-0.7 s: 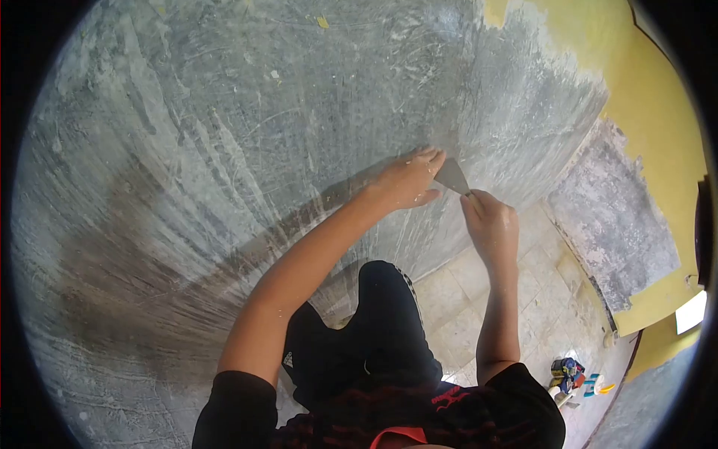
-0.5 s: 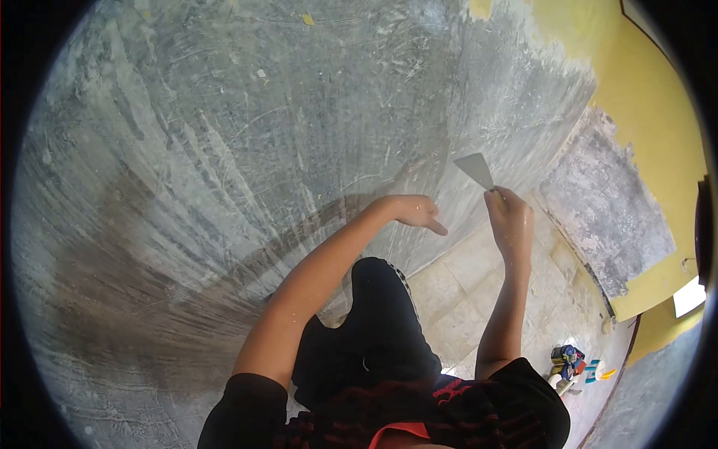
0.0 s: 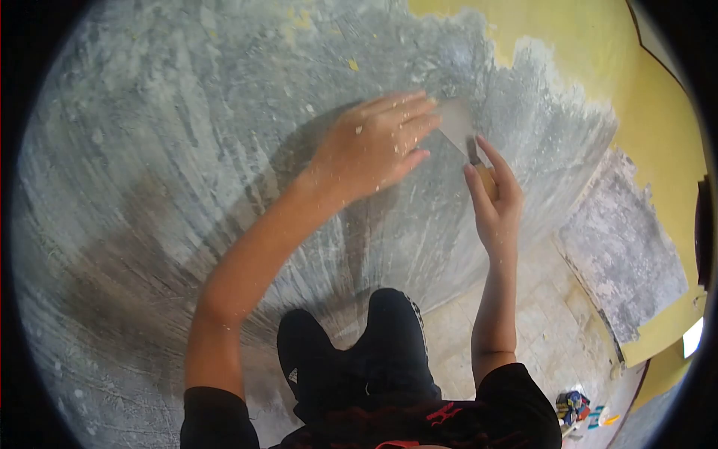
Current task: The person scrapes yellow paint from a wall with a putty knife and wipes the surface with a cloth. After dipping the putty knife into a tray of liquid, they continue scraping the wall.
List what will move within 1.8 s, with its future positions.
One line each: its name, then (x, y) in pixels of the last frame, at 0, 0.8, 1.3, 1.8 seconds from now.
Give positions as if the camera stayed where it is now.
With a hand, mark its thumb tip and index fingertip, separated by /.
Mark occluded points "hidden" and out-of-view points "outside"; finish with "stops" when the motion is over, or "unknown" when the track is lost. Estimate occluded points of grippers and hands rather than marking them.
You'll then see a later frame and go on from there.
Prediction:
metal putty knife with wooden handle: (469, 145) outside outside outside
left hand: (423, 148)/(434, 121) outside outside outside
right hand: (472, 168)/(480, 143) (411, 2)/outside (420, 0)/outside outside

